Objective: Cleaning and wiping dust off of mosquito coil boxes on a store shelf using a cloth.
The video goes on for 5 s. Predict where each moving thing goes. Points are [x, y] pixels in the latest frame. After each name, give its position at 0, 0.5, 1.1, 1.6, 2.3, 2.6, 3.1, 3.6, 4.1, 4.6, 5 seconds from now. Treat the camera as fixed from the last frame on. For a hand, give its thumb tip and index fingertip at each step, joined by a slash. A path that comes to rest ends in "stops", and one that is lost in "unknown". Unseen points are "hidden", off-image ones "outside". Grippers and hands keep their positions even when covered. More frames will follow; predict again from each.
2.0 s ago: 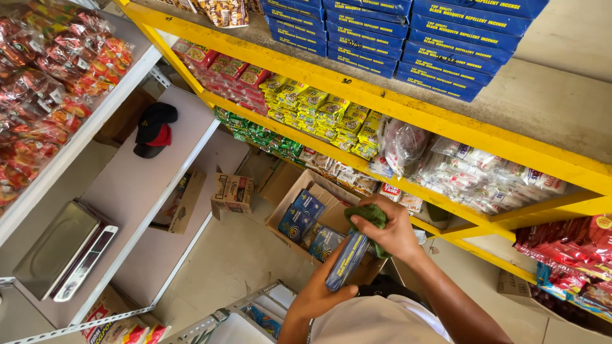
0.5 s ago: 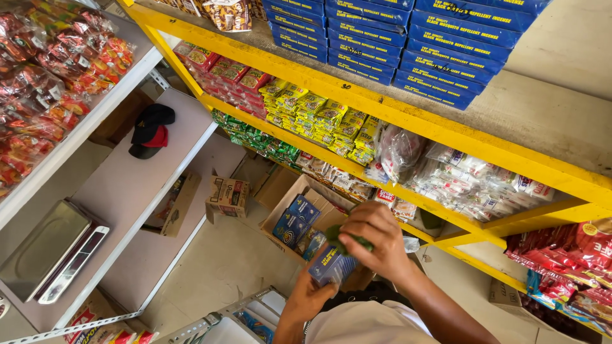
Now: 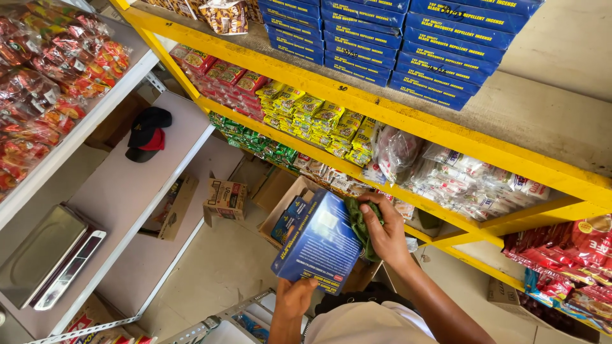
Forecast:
blue mosquito coil box: [318, 244] [314, 232] [314, 226] [319, 233] [341, 243] [338, 250] [345, 251] [322, 238] [324, 242] [358, 241] [367, 261]
green cloth: [362, 225] [353, 237] [324, 274] [353, 226] [323, 241] [338, 212] [326, 228] [337, 230] [336, 218] [332, 255] [395, 231]
left hand: [314, 284]/[307, 253] [293, 257]/[292, 240] [291, 253]/[293, 239] [301, 255]/[304, 239] [298, 260]/[327, 237] [297, 263]/[326, 240] [303, 262]/[330, 242] [282, 262]/[308, 237] [306, 264]/[317, 250] [316, 262]/[331, 249] [337, 267]/[350, 252]
right hand: [363, 208]/[361, 200] [351, 240]/[359, 228] [324, 285]/[326, 268] [351, 225]/[356, 212] [323, 251]/[320, 240] [333, 225]/[336, 211] [326, 242]/[319, 224] [338, 239]/[337, 219] [335, 232]/[336, 213] [328, 270]/[325, 249] [401, 220]/[401, 200]

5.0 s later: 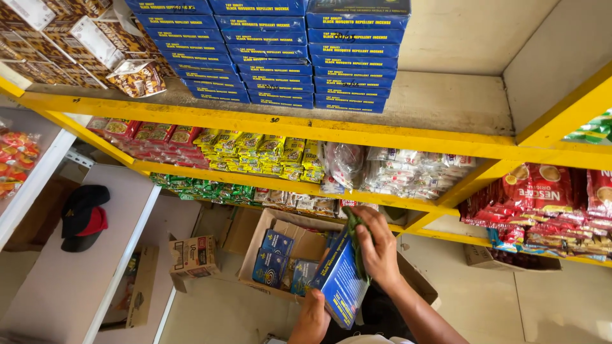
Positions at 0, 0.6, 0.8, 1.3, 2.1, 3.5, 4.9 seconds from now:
blue mosquito coil box: [344, 273] [336, 235] [335, 235] [336, 232] [346, 237] [332, 241] [320, 225]
green cloth: [357, 239] [335, 255] [344, 228] [354, 223] [354, 227] [346, 214] [350, 263]
left hand: [318, 291]/[327, 270] [296, 270]/[314, 245] [307, 266]/[325, 243] [320, 264]/[321, 253] [331, 266]/[338, 254] [317, 268]/[330, 254] [278, 244]/[303, 220]
right hand: [358, 227]/[353, 208] [340, 276]/[329, 250] [341, 245]/[335, 217] [353, 241]/[349, 211] [351, 243]/[343, 218] [346, 224]/[338, 200] [345, 281]/[335, 251]

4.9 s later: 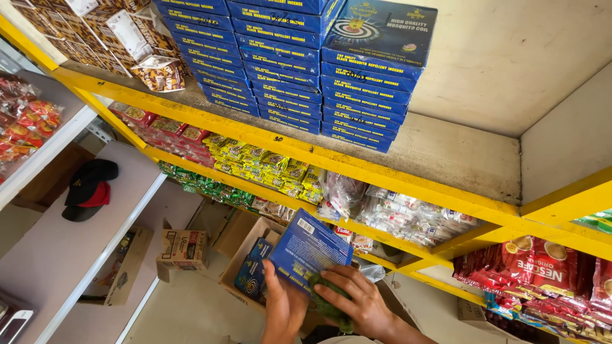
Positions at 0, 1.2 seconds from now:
blue mosquito coil box: [311, 253] [332, 194]
green cloth: [330, 301] [395, 268]
left hand: [264, 263]/[295, 244] [305, 245]/[274, 209]
right hand: [321, 318]/[317, 286] [396, 263]/[400, 234]

